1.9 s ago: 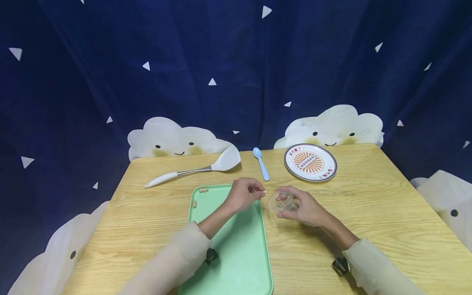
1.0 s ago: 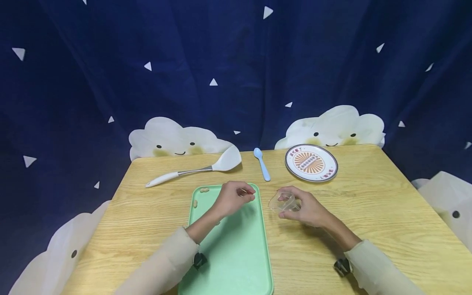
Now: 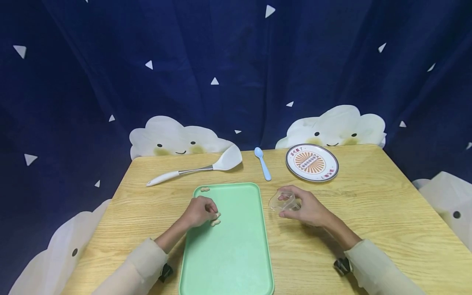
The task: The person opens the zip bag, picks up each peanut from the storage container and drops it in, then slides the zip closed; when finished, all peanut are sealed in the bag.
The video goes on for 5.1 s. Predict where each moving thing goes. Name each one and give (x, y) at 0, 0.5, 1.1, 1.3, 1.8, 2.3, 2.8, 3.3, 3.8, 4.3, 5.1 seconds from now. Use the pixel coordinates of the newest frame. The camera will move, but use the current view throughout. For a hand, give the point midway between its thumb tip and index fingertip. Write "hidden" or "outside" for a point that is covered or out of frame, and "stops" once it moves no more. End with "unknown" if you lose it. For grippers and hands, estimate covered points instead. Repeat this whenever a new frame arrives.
peanut in shell: (217, 216) (221, 205) (251, 193) (263, 194) hidden hidden hidden hidden hidden hidden hidden
peanut in shell: (215, 223) (215, 223) (215, 223) (215, 223) (215, 223) (215, 223) (215, 223) (216, 221) (222, 214) (247, 199) hidden
left hand: (219, 214) (223, 206) (253, 194) (265, 195) (282, 198) (259, 197) (233, 207) (220, 220) (225, 215) (250, 200) (274, 196)

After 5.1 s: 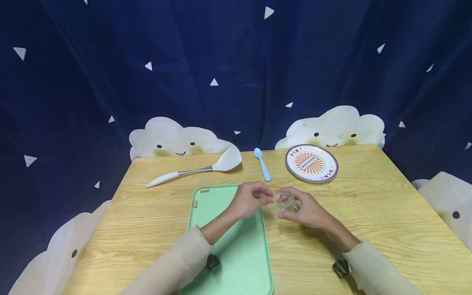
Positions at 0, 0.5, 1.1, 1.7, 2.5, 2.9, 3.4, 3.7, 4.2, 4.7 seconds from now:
peanut in shell: (195, 203) hidden hidden (195, 201) (215, 200) (242, 196) (268, 199) (279, 199) hidden hidden
left hand: (274, 197) (239, 196) (203, 199) (199, 201) (219, 200) (245, 196) (272, 199) (277, 199) (249, 194) (216, 189)

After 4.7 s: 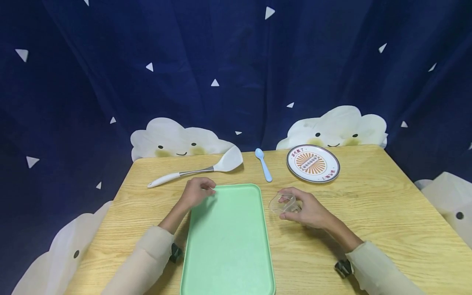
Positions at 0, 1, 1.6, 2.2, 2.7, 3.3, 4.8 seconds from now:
peanut in shell: (205, 192) (205, 193) (233, 190) (267, 192) hidden hidden hidden
left hand: (217, 189) (209, 194) (237, 191) (269, 193) (276, 198) (284, 211) (278, 194)
right hand: (280, 204) (281, 203) (281, 204) (280, 204) (281, 204) (283, 202) (307, 195)

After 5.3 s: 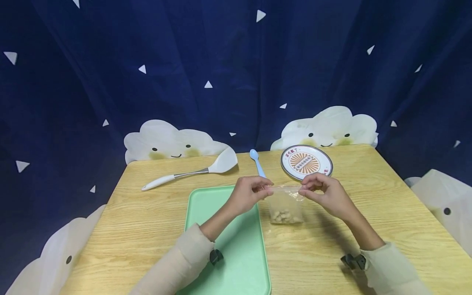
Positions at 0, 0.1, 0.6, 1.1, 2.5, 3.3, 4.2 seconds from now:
right hand: (302, 189) (302, 187) (300, 190) (300, 192) (294, 190) (290, 191) (289, 193)

